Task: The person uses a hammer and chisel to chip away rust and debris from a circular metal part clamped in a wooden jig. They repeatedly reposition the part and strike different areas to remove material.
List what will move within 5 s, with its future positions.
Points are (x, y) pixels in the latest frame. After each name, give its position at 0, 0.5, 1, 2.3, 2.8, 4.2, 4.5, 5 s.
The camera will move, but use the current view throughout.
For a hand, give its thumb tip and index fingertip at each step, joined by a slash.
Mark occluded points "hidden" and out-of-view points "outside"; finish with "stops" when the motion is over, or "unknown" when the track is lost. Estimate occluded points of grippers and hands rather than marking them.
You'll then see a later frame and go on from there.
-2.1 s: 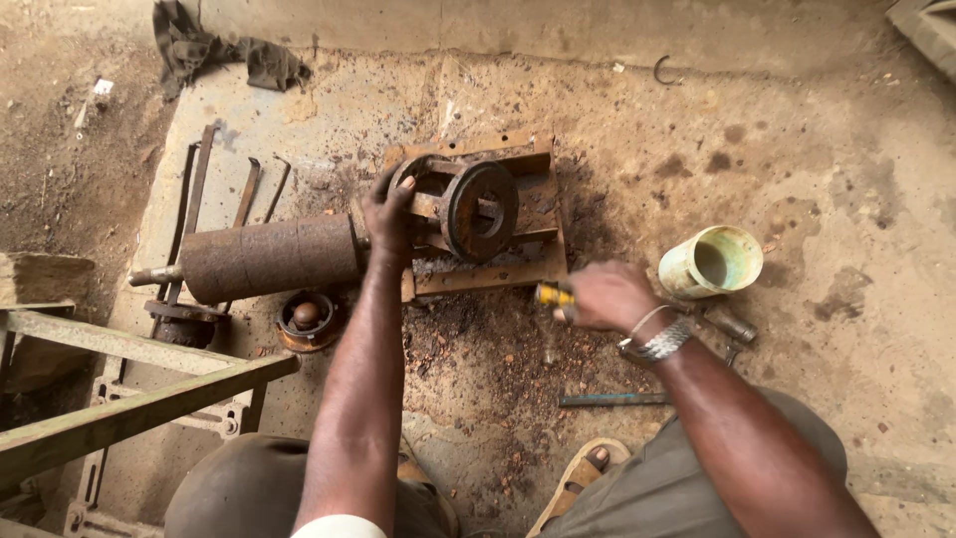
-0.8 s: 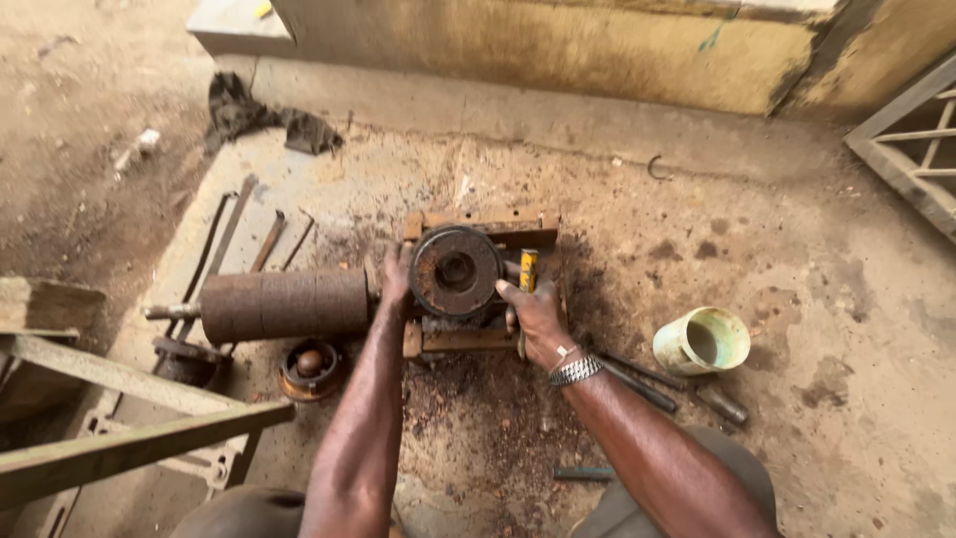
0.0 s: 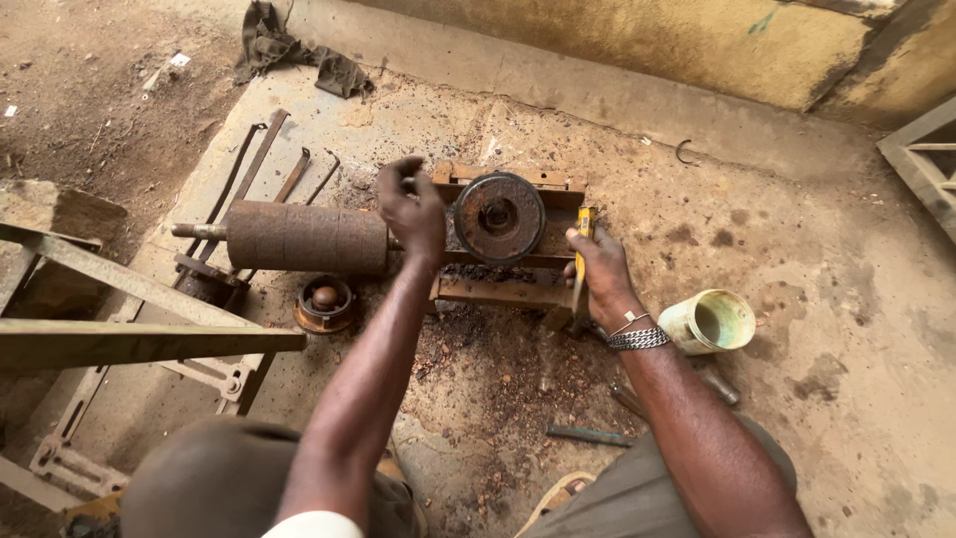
yellow-handled chisel: (581, 254) (559, 206) (511, 407) hidden (456, 486) (464, 476) (460, 481) (463, 472)
pale green plastic cup: (708, 323) (708, 323) (704, 321) (643, 299) stops
left hand: (420, 172)/(422, 167) (563, 232)/(558, 229) (491, 414)/(479, 408) (443, 424)/(429, 410) (414, 478)/(416, 460) (432, 469)/(425, 446) (431, 471)/(422, 447) (425, 462)/(416, 443)
right hand: (571, 233)/(571, 228) (714, 242)/(709, 227) (671, 310)/(677, 308) (647, 252)/(659, 268) (557, 150)/(547, 163) (488, 195)/(484, 206) (490, 199)/(487, 211) (529, 197)/(526, 207)

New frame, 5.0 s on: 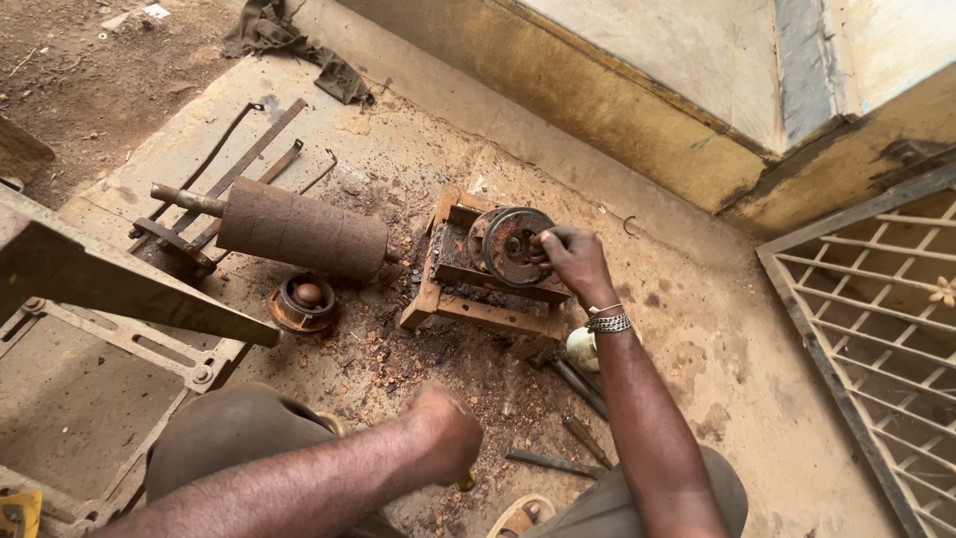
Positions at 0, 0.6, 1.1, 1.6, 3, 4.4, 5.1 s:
rusty circular metal part: (514, 245) (521, 248) (554, 255) (526, 249) (543, 249) (542, 251) (529, 273)
yellow-handled chisel: (465, 478) (489, 367) (527, 313) (561, 269) (569, 275) (562, 296) (563, 307)
left hand: (428, 466)/(416, 448) (463, 374)/(451, 367) (516, 283)/(506, 282) (493, 247)/(467, 231) (511, 236)/(490, 221) (513, 263)/(489, 235) (506, 287)/(492, 236)
right hand: (545, 236)/(539, 244) (554, 270)/(544, 262) (514, 331)/(508, 325) (550, 243)/(543, 233) (564, 264)/(555, 251) (559, 284)/(549, 270) (549, 293)/(545, 292)

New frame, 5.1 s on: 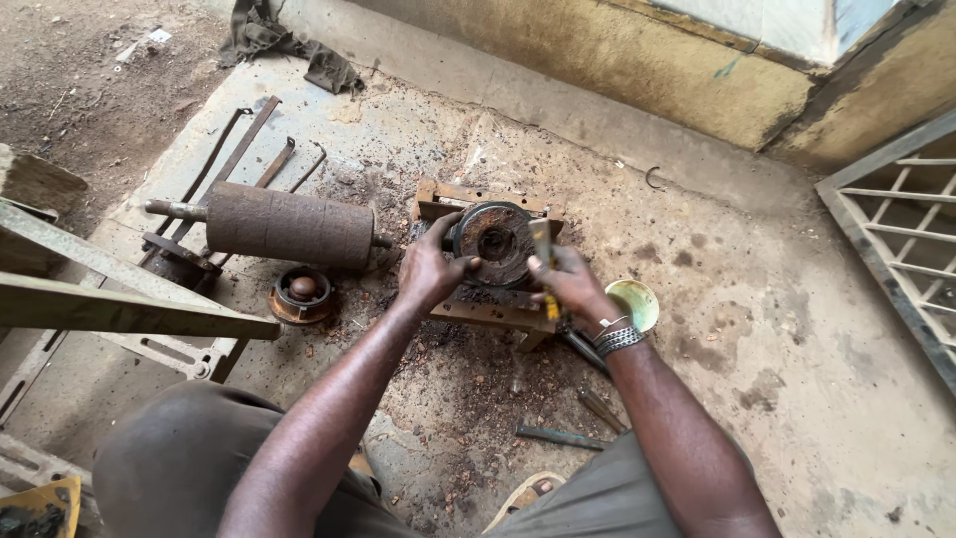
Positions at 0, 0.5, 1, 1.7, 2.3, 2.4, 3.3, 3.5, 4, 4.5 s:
yellow-handled chisel: (545, 276) (556, 223) (523, 216) (521, 216) (521, 217) (542, 215) (530, 215) (534, 210) (563, 218) (519, 209)
right hand: (527, 263)/(526, 263) (561, 234)/(572, 226) (531, 215)/(533, 216) (529, 205)/(533, 210) (532, 207)/(530, 212) (550, 201)/(546, 208) (529, 197)/(530, 211) (524, 212)/(528, 211) (559, 200)/(550, 202) (519, 195)/(522, 201)

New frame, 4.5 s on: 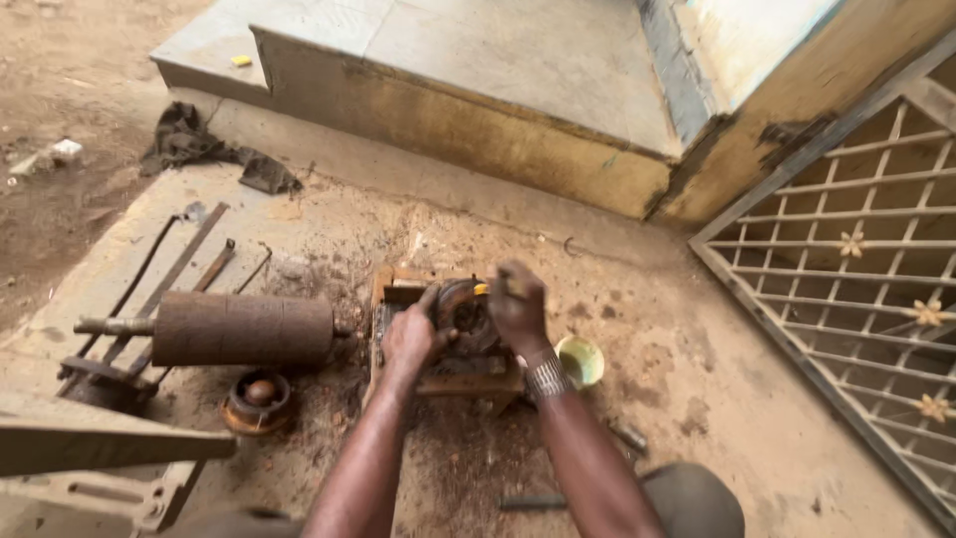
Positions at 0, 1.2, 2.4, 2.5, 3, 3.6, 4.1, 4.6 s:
yellow-handled chisel: (491, 287) (501, 287) (537, 346) (539, 395) (537, 358) (530, 334) (529, 316) (527, 310)
left hand: (456, 338)/(437, 283) (460, 339)/(438, 289) (459, 339)/(433, 284) (457, 341)/(431, 284) (504, 329)/(502, 322) (332, 371)/(310, 351) (240, 471)/(227, 457) (221, 445)/(206, 432)
right hand: (492, 275)/(492, 280) (495, 265)/(498, 276) (534, 325)/(532, 347) (520, 367)/(531, 380) (540, 378)/(527, 344) (542, 309)/(522, 325) (548, 292)/(528, 307) (552, 296)/(539, 302)

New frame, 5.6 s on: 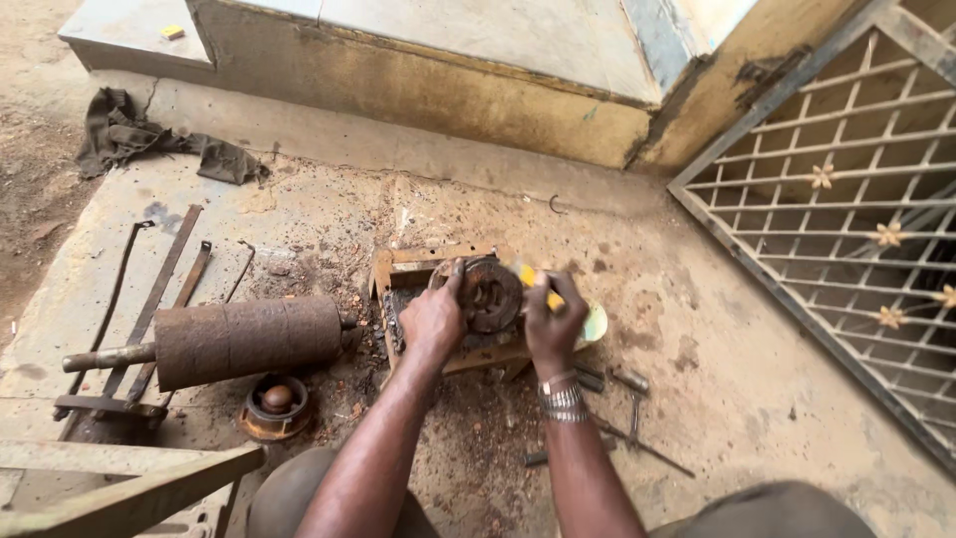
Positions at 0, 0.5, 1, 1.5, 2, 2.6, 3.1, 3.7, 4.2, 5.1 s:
yellow-handled chisel: (538, 285) (521, 283) (552, 294) (559, 291) (531, 287) (549, 294) (540, 287) (555, 291) (561, 290) (577, 312)
right hand: (535, 276)/(528, 282) (531, 281)/(524, 285) (562, 289)/(553, 277) (565, 288)/(554, 286) (542, 290)/(532, 288) (558, 292)/(547, 289) (545, 285)/(537, 289) (567, 291)/(556, 295) (571, 294)/(561, 293) (586, 317)/(580, 315)

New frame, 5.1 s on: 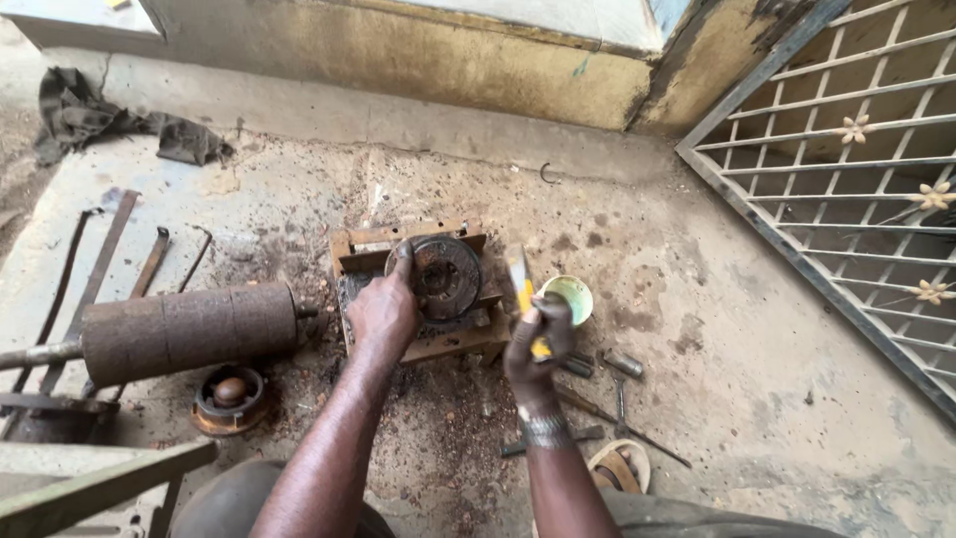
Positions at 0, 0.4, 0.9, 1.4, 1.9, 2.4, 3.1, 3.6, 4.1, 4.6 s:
yellow-handled chisel: (526, 300) (505, 305) (502, 298) (499, 300) (500, 298) (516, 306) (519, 300) (515, 305) (510, 304) (485, 306)
left hand: (391, 289)/(399, 241) (390, 291)/(399, 241) (387, 285)/(396, 236) (393, 284)/(399, 241) (402, 293)/(401, 241) (393, 291)/(400, 239) (392, 289)/(400, 236) (395, 286)/(401, 238) (397, 291)/(402, 239) (416, 291)/(409, 239)
right hand: (534, 307)/(532, 304) (505, 306)/(502, 305) (501, 302)/(498, 308) (503, 301)/(503, 314) (503, 300)/(502, 309) (523, 307)/(527, 300) (522, 297)/(517, 306) (519, 298)/(516, 296) (510, 300)/(508, 301) (487, 305)/(489, 319)

